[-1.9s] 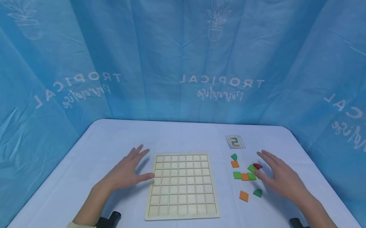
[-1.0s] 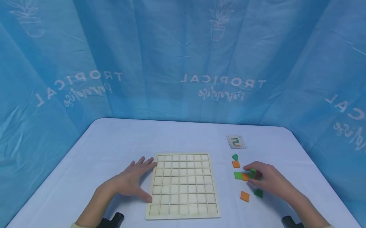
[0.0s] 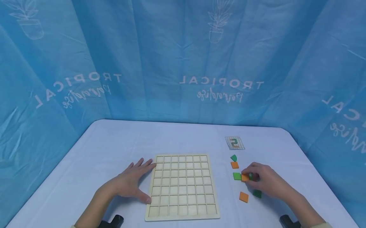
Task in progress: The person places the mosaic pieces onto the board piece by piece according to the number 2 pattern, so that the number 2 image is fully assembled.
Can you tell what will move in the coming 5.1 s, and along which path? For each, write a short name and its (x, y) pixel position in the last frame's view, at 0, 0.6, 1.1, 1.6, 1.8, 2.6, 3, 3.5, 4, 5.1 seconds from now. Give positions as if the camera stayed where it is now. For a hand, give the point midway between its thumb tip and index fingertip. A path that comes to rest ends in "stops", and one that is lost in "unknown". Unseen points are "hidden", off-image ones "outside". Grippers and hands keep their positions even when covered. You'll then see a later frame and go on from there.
orange square tile: (245, 178) (240, 172) (234, 170) (229, 169) (227, 168) (212, 164) (206, 163) (197, 162) (188, 161) (175, 166)
right hand: (237, 179) (233, 172) (228, 169) (223, 168) (222, 167) (208, 164) (201, 162) (192, 161) (183, 160) (171, 166)

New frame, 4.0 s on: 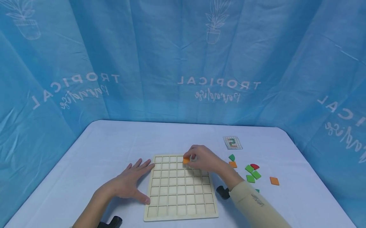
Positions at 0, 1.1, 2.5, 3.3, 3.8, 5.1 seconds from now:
orange square tile: (186, 161) (174, 166) stops
right hand: (182, 160) (169, 166) (178, 164) (197, 164) (212, 166) (230, 178)

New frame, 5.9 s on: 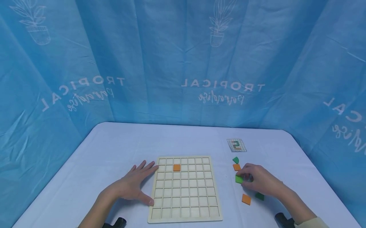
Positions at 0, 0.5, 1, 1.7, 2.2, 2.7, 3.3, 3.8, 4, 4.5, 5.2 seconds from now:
light green square tile: (239, 179) (235, 177) (227, 171) (211, 163) (202, 163) (193, 163) (186, 166) stops
right hand: (234, 180) (230, 176) (222, 171) (207, 163) (197, 162) (189, 163) (182, 166) stops

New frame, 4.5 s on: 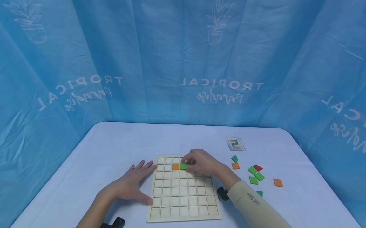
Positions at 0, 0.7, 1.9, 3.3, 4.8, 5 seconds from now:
dark green quarter-circle tile: (234, 159) (234, 159) hidden (234, 158) (209, 157) (207, 158)
right hand: (180, 166) (182, 165) (214, 157) (227, 158) (204, 157) (201, 158)

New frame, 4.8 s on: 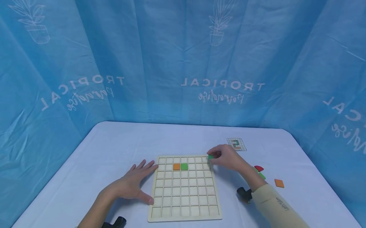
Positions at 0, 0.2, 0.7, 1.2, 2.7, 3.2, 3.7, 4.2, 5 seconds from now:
dark green quarter-circle tile: (210, 157) (208, 158) (199, 161) (193, 164) stops
right hand: (205, 157) (202, 158) (193, 161) (186, 165) (186, 165) (194, 162) (206, 164) (220, 162) (235, 170)

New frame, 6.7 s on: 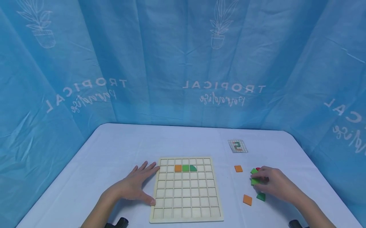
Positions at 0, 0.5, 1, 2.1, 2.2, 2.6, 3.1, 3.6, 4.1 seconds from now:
light green square tile: (255, 182) (246, 178) (235, 175) (214, 172) (213, 172) (205, 172) (198, 172) (194, 174) (194, 175)
right hand: (246, 182) (237, 178) (228, 175) (207, 172) (205, 172) (198, 172) (191, 173) (187, 176) (187, 175)

